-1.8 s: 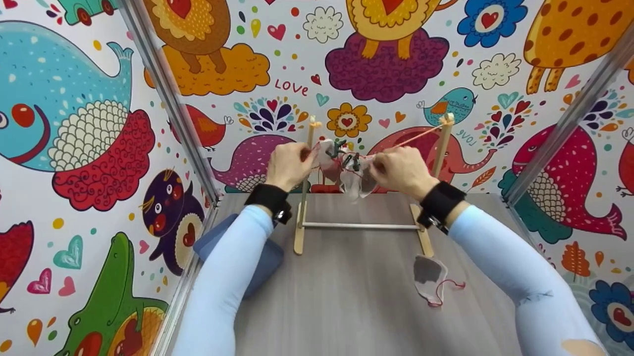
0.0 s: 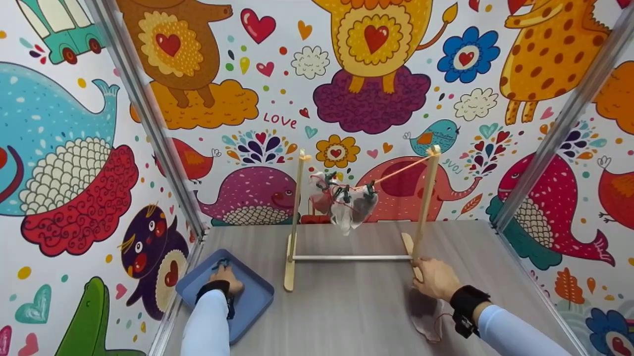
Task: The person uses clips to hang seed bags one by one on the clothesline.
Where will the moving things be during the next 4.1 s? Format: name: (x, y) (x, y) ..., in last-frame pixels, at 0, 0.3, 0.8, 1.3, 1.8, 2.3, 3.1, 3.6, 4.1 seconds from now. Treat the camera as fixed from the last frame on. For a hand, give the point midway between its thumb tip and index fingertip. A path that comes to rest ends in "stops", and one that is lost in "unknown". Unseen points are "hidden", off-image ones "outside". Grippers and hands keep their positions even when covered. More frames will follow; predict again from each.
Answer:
dark green clip: (223, 265) (238, 260) (265, 252) (295, 242) (363, 250) (402, 242) (424, 251) (431, 256) (420, 257)
mesh seed bag with red drawstring: (427, 315) (427, 315) (427, 315) (427, 315) (427, 315) (427, 315) (425, 310) (404, 309) (388, 305)
left hand: (233, 281) (232, 287) (237, 285) (297, 248) (360, 250) (366, 281) (430, 349) (398, 333) (377, 303)
right hand: (412, 278) (408, 280) (402, 277) (382, 262) (369, 257) (409, 253) (432, 265) (434, 269) (428, 272)

